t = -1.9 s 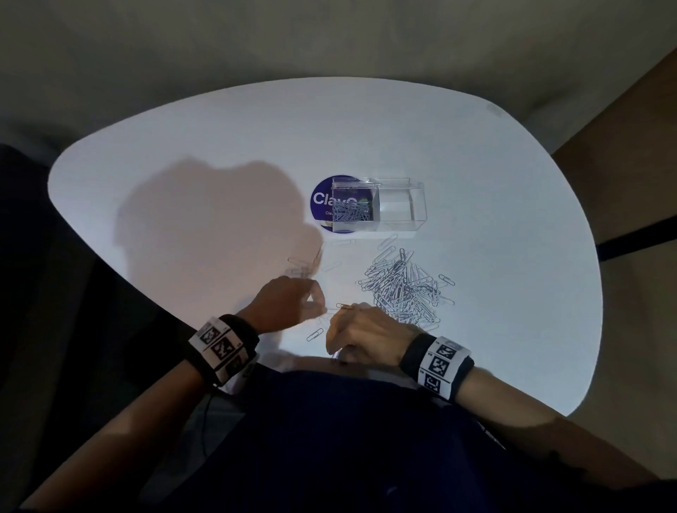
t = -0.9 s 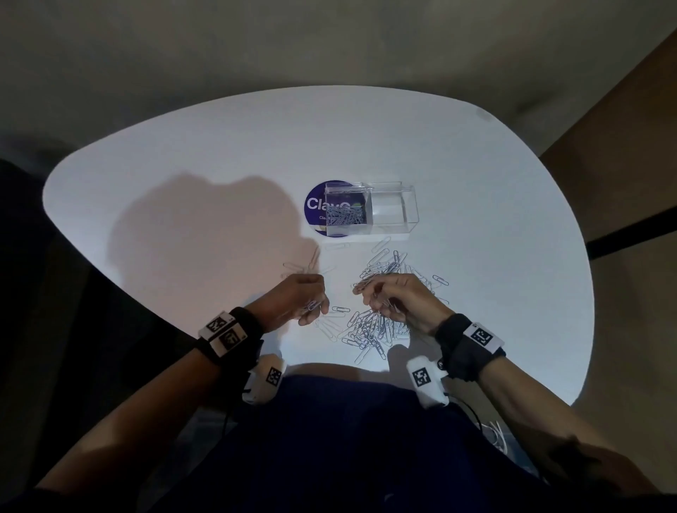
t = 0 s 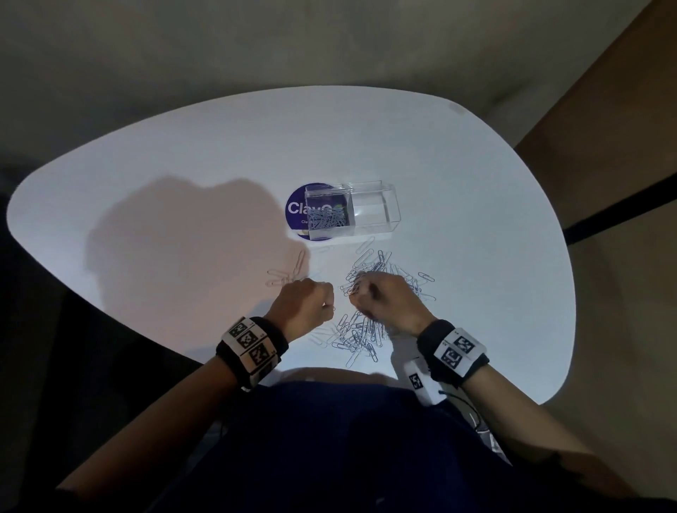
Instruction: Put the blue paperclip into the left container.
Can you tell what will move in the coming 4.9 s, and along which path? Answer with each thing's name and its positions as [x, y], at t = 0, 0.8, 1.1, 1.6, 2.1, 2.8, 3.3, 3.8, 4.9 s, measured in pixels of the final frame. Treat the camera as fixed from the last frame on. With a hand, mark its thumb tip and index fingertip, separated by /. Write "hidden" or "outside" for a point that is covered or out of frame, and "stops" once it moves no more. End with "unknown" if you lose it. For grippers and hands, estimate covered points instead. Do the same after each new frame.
blue paperclip: [327, 305] [316, 298] [312, 295] hidden hidden hidden hidden hidden hidden
blue paperclip: [348, 292] [343, 319] [340, 305] [353, 223] [317, 200] hidden hidden hidden hidden
left hand: [328, 305]/[328, 304] [315, 307]/[316, 307] [315, 298]/[314, 299] [335, 205]/[328, 208] [295, 193]/[308, 196] [312, 278]/[317, 268] [345, 276]/[351, 277] [350, 330]/[349, 319] [351, 301]/[342, 308]
right hand: [360, 297]/[366, 302] [351, 323]/[350, 324] [347, 310]/[359, 311] [363, 222]/[354, 222] [325, 199]/[319, 206] [371, 237]/[363, 239] [397, 300]/[398, 292] [370, 365]/[380, 353] [395, 316]/[393, 311]

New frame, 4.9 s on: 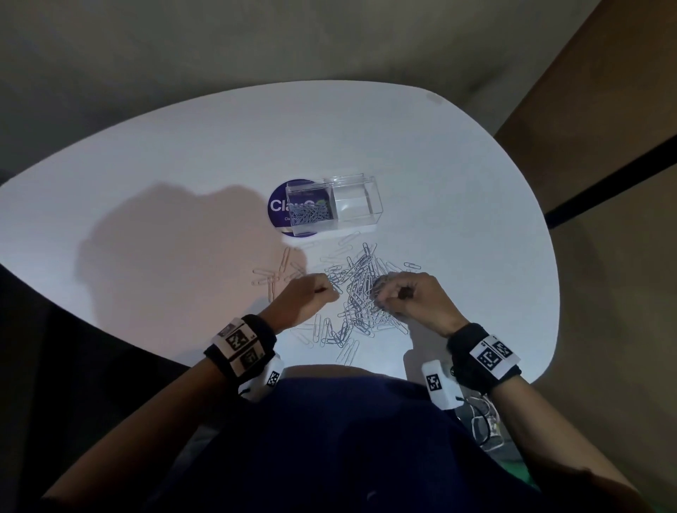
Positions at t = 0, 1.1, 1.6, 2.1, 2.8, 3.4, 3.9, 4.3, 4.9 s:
small bunch of blue paperclips: hidden [371, 290] [373, 288] [353, 276] [361, 269] [351, 277] [350, 276] [357, 272] hidden
small bunch of blue paperclips: hidden [313, 287] [347, 289] [335, 282] [325, 273] [321, 275] [318, 278] [315, 280] [325, 274]
left hand: [337, 294]/[329, 303] [310, 295]/[316, 294] [350, 293]/[350, 285] [330, 285]/[327, 291] [337, 275]/[325, 283] [326, 277]/[326, 278] [321, 274]/[322, 278] [314, 271]/[318, 279] [336, 276]/[323, 282]
right hand: [383, 307]/[380, 302] [378, 300]/[374, 291] [381, 294]/[378, 287] [361, 285]/[356, 282] [366, 272]/[368, 273] [350, 282]/[359, 284] [356, 286]/[356, 293] [362, 267]/[357, 270] [347, 295]/[348, 282]

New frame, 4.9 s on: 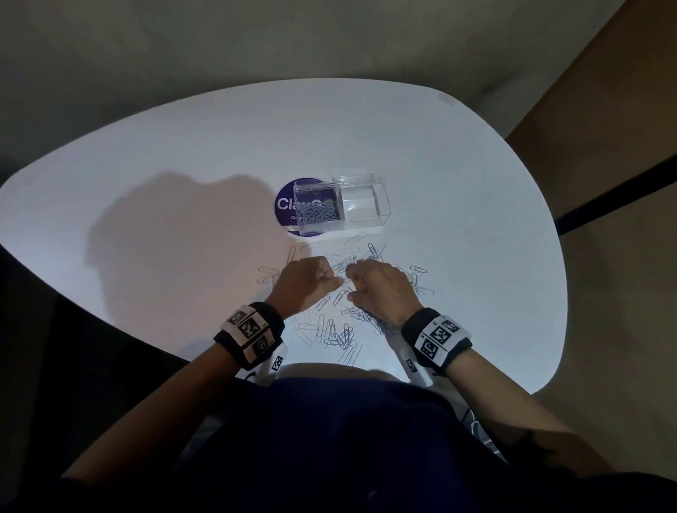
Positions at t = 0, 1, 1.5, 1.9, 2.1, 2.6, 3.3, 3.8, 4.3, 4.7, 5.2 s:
small bunch of blue paperclips: hidden [349, 280] [346, 282] [348, 265] [359, 261] [321, 212] [323, 196] hidden hidden hidden hidden
small bunch of blue paperclips: [330, 275] [320, 275] [315, 275] [308, 281] [310, 262] [314, 212] [314, 198] hidden hidden hidden hidden
left hand: [341, 278]/[327, 283] [331, 285]/[330, 286] [320, 270]/[313, 277] [311, 275]/[312, 283] [303, 263]/[302, 275] [314, 211]/[314, 223] [306, 197]/[316, 205] [347, 265]/[344, 256] [319, 262]/[314, 257] [345, 273]/[342, 266] [337, 275]/[341, 272]
right hand: [351, 297]/[352, 283] [352, 286]/[355, 278] [345, 293]/[359, 293] [356, 268]/[352, 265] [358, 258]/[357, 256] [323, 207]/[326, 216] [338, 205]/[327, 196] [386, 256]/[379, 257] [388, 271]/[385, 272] [400, 277]/[398, 274] [365, 265]/[376, 263]

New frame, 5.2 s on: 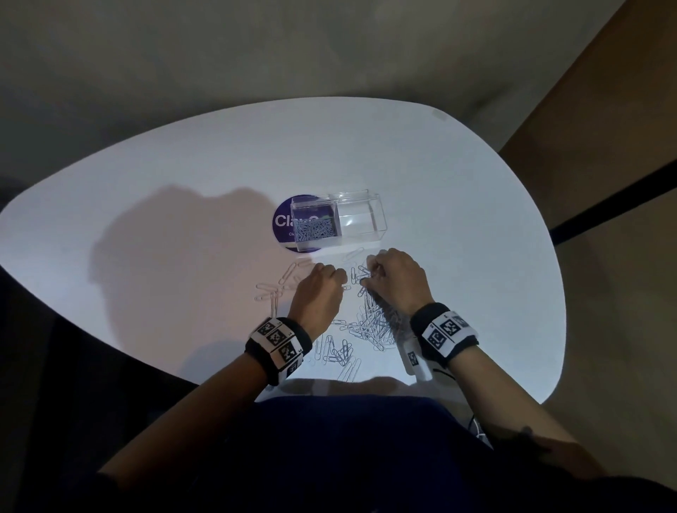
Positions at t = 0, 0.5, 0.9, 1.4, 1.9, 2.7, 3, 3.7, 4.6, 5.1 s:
small bunch of blue paperclips: [365, 277] [367, 266] [377, 266] [362, 271] [349, 274] [360, 277] hidden hidden [367, 289] [366, 288]
left hand: [335, 291]/[340, 288] [331, 293]/[339, 298] [317, 272]/[314, 273] [337, 304]/[335, 300] [306, 273]/[308, 277] [296, 290]/[304, 277] [295, 318]/[291, 309] [306, 307]/[314, 302] [340, 334]/[334, 335] [344, 323]/[339, 321]
right hand: [363, 281]/[374, 278] [368, 274]/[372, 265] [380, 258]/[366, 268] [357, 282]/[357, 283] [353, 278]/[359, 277] [359, 275]/[344, 274] [334, 280]/[345, 295] [347, 347]/[346, 344] [365, 277]/[379, 302] [357, 283]/[369, 301]

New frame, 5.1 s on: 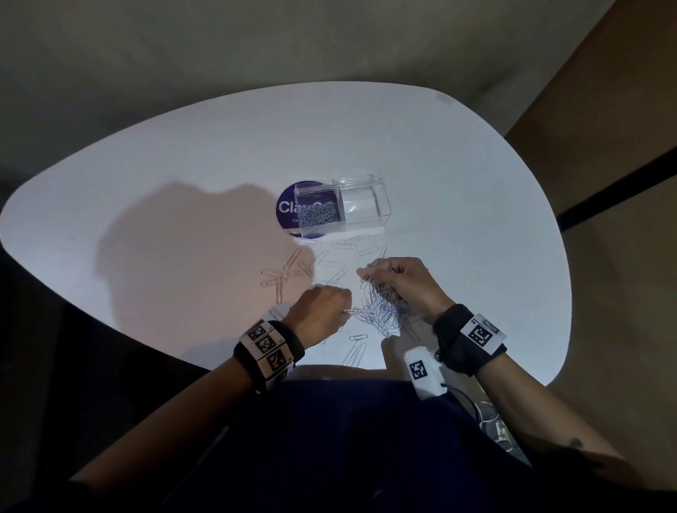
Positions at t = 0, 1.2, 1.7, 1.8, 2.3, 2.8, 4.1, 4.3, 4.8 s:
small bunch of blue paperclips: [370, 272] [364, 283] [359, 273] [358, 279] [357, 307] [348, 318] hidden hidden hidden
left hand: [348, 308]/[343, 306] [329, 283]/[317, 293] [323, 301]/[317, 300] [317, 309]/[315, 304] [305, 287]/[297, 282] [327, 281]/[318, 296] [307, 210]/[304, 223] stops
right hand: [361, 266]/[373, 285] [375, 279]/[371, 287] [366, 276]/[356, 278] [351, 280]/[367, 291] [363, 318]/[366, 309] [358, 316]/[349, 320] [349, 259]/[355, 250] [357, 271]/[349, 263] [355, 278]/[364, 275]

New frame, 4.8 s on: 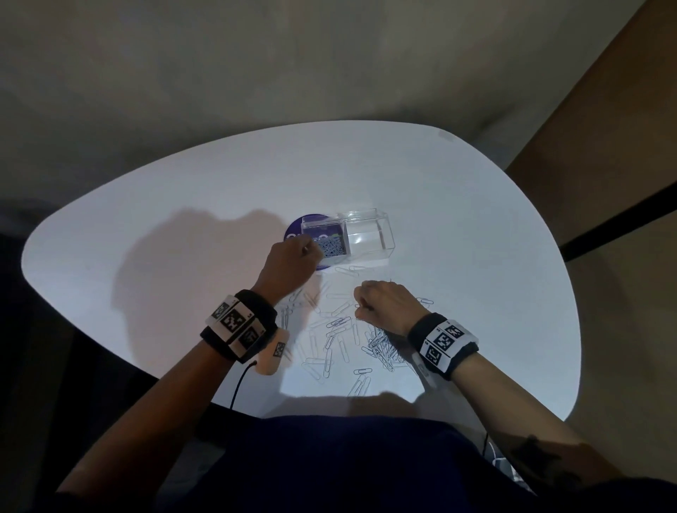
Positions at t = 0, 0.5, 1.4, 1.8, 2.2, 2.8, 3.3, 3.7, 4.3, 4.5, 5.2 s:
left hand: [316, 249]/[313, 261] [317, 245]/[321, 248] [327, 319]/[334, 319] [327, 320]/[325, 322] [324, 313]/[314, 324] [312, 327]/[313, 321] [313, 325]/[311, 332] [328, 335]/[324, 330] [326, 332]/[320, 327] [324, 332]/[318, 334] [330, 316]/[336, 315]
right hand: [360, 310]/[369, 307] [362, 303]/[363, 304] [329, 247]/[313, 245] [367, 298]/[360, 302] [344, 320]/[347, 318] [342, 323]/[350, 322] [354, 326]/[354, 322] [360, 303]/[365, 316] [375, 369]/[381, 367] [380, 369]/[386, 371] [365, 371]/[370, 365]

